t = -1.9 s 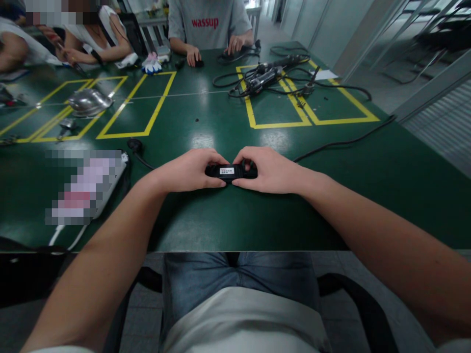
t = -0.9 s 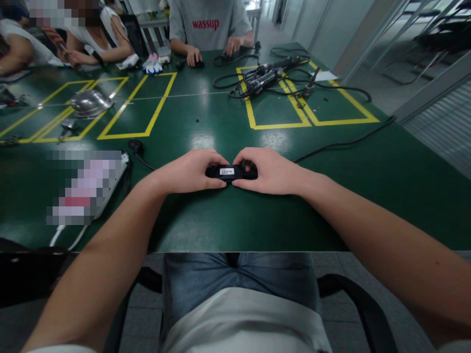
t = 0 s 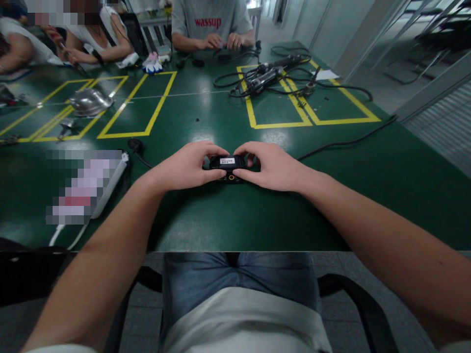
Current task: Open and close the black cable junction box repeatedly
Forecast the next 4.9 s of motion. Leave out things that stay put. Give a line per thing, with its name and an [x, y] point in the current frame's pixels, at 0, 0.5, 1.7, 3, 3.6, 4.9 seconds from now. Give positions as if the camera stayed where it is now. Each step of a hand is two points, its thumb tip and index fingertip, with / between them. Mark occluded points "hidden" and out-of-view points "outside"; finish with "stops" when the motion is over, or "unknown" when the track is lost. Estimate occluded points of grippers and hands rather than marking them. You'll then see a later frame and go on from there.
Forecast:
black junction box lid with white label: [228, 162] [222, 154] [223, 154] [222, 154] [228, 163] [228, 169]
left hand: [226, 174]/[230, 161] [213, 162]/[219, 149] [213, 174]/[211, 169] [215, 158]/[222, 151] [223, 172]/[230, 158] [223, 180]/[232, 166]
right hand: [234, 173]/[231, 162] [242, 162]/[245, 163] [249, 174]/[247, 171] [248, 175]/[245, 175] [249, 178]/[248, 163] [236, 181]/[237, 172]

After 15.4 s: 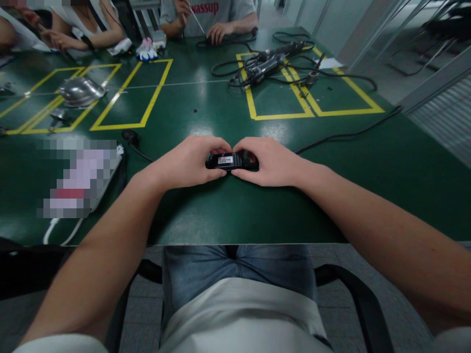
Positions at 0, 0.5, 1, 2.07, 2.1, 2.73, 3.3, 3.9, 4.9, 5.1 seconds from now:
black junction box lid with white label: [227, 161] [227, 160] [229, 145] [225, 146] stops
left hand: [222, 172]/[231, 158] [222, 171]/[230, 157] [219, 157]/[225, 142] [214, 155]/[220, 143] [213, 155]/[220, 143] [213, 153]/[212, 152] [214, 168]/[210, 168] [208, 166]/[206, 161] stops
right hand: [232, 173]/[231, 161] [233, 172]/[230, 160] [234, 156]/[230, 145] [244, 160]/[247, 160] [244, 162]/[246, 161] [243, 169]/[244, 165] [242, 167]/[242, 166] [249, 166]/[249, 162] stops

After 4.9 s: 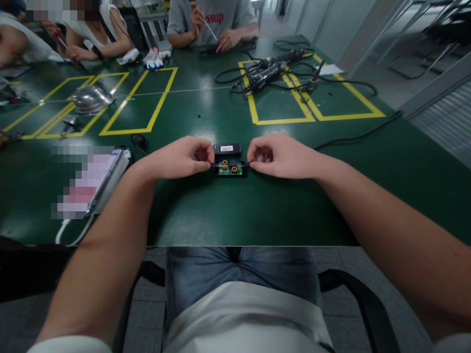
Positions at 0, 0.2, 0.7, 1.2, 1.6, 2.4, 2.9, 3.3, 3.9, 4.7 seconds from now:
black junction box lid with white label: [227, 150] [227, 150] [227, 150] [227, 150] [227, 150] [227, 150] [227, 150] [227, 150] [227, 150] [230, 161]
left hand: [211, 170]/[209, 166] [211, 172]/[210, 168] [212, 171]/[209, 169] [210, 170]/[208, 171] [210, 171]/[207, 172] [215, 170]/[211, 171] [214, 170]/[212, 172] [214, 155]/[214, 151] [217, 157]/[225, 146] [223, 168]/[226, 154]
right hand: [251, 169]/[251, 166] [251, 170]/[250, 167] [251, 170]/[249, 168] [250, 169]/[245, 171] [249, 168]/[243, 171] [244, 169]/[246, 172] [245, 170]/[247, 171] [245, 154]/[242, 153] [245, 158]/[236, 153] [243, 151]/[240, 163]

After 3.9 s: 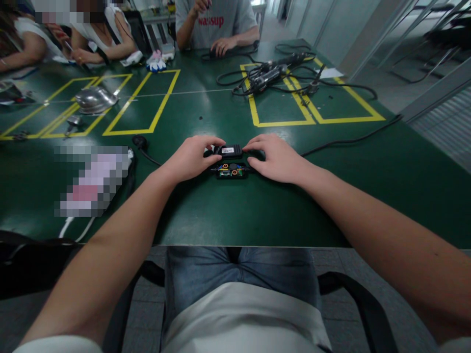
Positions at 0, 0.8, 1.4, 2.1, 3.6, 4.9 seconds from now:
black junction box lid with white label: [228, 151] [231, 163] [231, 166] stops
left hand: [218, 158]/[226, 147] [223, 170]/[227, 156] [223, 174]/[230, 161] stops
right hand: [245, 159]/[237, 155] [244, 152]/[241, 164] [243, 155]/[242, 164] [239, 162]/[240, 166] stops

